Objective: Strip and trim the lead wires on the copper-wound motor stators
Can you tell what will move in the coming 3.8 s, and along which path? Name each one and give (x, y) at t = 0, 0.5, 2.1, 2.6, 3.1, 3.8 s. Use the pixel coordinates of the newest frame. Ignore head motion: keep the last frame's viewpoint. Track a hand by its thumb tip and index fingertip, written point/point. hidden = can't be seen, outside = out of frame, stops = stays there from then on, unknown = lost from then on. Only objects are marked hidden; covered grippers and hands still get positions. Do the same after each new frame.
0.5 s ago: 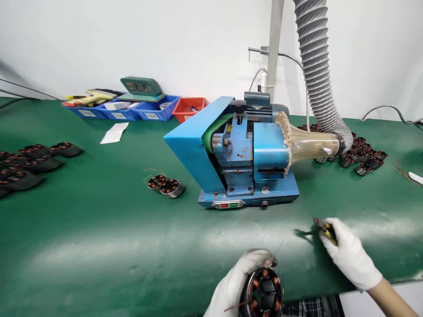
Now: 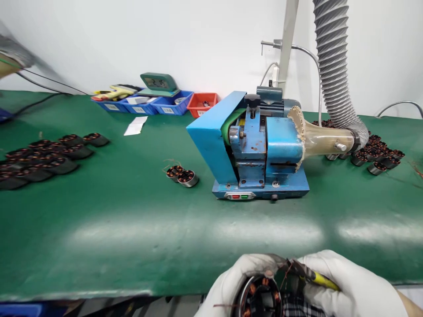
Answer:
copper-wound motor stator: (266, 289) (254, 305) hidden (265, 270) (266, 279) (283, 269)
yellow-handled wire cutters: (313, 276) (315, 260) (307, 274) (331, 240) stops
right hand: (304, 291)/(288, 298) (300, 282)/(292, 283) (290, 278)/(299, 294) (308, 245)/(311, 221) unknown

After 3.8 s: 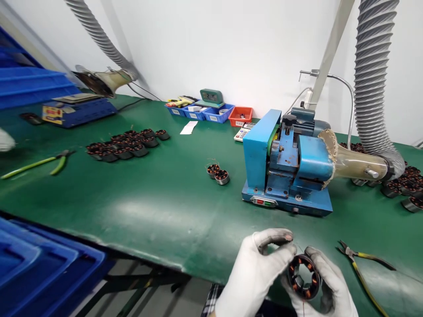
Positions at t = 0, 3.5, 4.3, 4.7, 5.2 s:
copper-wound motor stator: (222, 177) hidden (245, 255) stops

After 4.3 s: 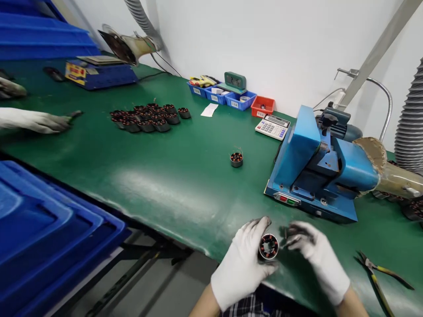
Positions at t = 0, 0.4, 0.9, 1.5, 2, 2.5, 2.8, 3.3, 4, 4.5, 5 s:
copper-wound motor stator: (268, 247) (270, 249) (273, 251) (272, 252) (274, 249) (272, 250) (273, 249) (271, 252) (275, 250) (279, 245) (271, 249)
left hand: (269, 263)/(268, 219) (273, 259)/(274, 226) (278, 261)/(277, 231) (279, 261)/(277, 240) (280, 259)/(278, 251) (274, 261)/(273, 256) (277, 260)/(273, 255) (275, 264)/(271, 258) (292, 268)/(281, 224) (282, 251)/(286, 252) (268, 273)/(269, 226)
right hand: (292, 239)/(291, 224) (279, 239)/(277, 243) (301, 231)/(300, 233) (290, 245)/(283, 250) (304, 257)/(294, 248) (286, 253)/(278, 243) (289, 243)/(284, 256) (307, 226)/(303, 229) (286, 260)/(274, 239) (312, 236)/(307, 245) (291, 250)/(285, 247)

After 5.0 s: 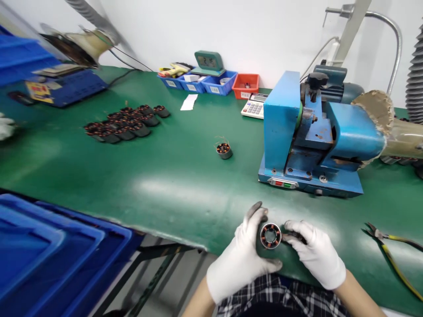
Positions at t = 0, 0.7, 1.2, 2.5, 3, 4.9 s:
copper-wound motor stator: (270, 236) (275, 249) (280, 256) (275, 237) (302, 230) hidden
yellow-handled wire cutters: (387, 244) (387, 244) (387, 244) (387, 244) (388, 248) outside
left hand: (270, 258)/(265, 215) (283, 272)/(289, 262) (283, 268)/(289, 246) (278, 250)/(281, 226) (302, 234)/(306, 236) unknown
right hand: (289, 235)/(284, 232) (296, 246)/(299, 260) (297, 248)/(297, 263) (350, 227)/(337, 229) (377, 247)/(394, 243) outside

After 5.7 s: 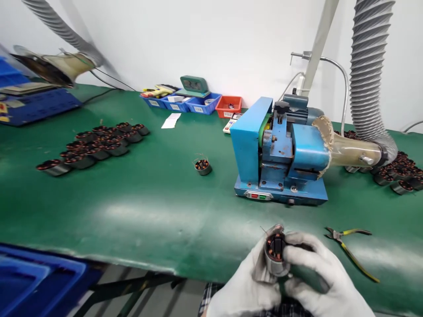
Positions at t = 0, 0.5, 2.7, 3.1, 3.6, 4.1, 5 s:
copper-wound motor stator: (277, 253) (285, 268) (287, 280) (276, 296) (273, 295) (271, 294) (274, 267)
yellow-handled wire cutters: (344, 241) (344, 241) (340, 254) (333, 286) (325, 302) (338, 265) (321, 279)
left hand: (293, 281)/(283, 231) (273, 273)/(290, 244) (295, 280)/(302, 252) (287, 274)/(299, 274) unknown
right hand: (295, 274)/(288, 253) (321, 229)/(314, 223) (336, 255)/(327, 244) (324, 301)/(299, 286) (312, 314)/outside (322, 271)/(304, 266) (287, 292)/(287, 264)

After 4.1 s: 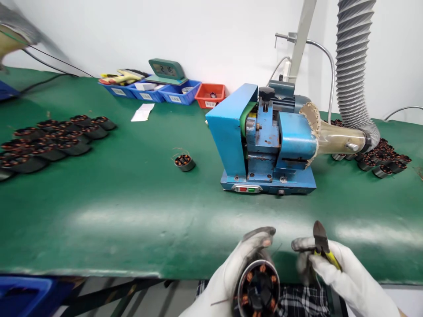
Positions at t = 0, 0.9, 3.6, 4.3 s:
copper-wound motor stator: (258, 290) (262, 262) (278, 266) (296, 258)
yellow-handled wire cutters: (325, 249) (309, 267) (335, 238) (335, 238)
left hand: (267, 255)/(277, 239) (264, 267)/(278, 246) (282, 238)/(294, 238) (267, 228)/(260, 220)
right hand: (311, 258)/(294, 254) (275, 285)/(274, 257) (267, 289)/(276, 244) (285, 270)/(301, 242)

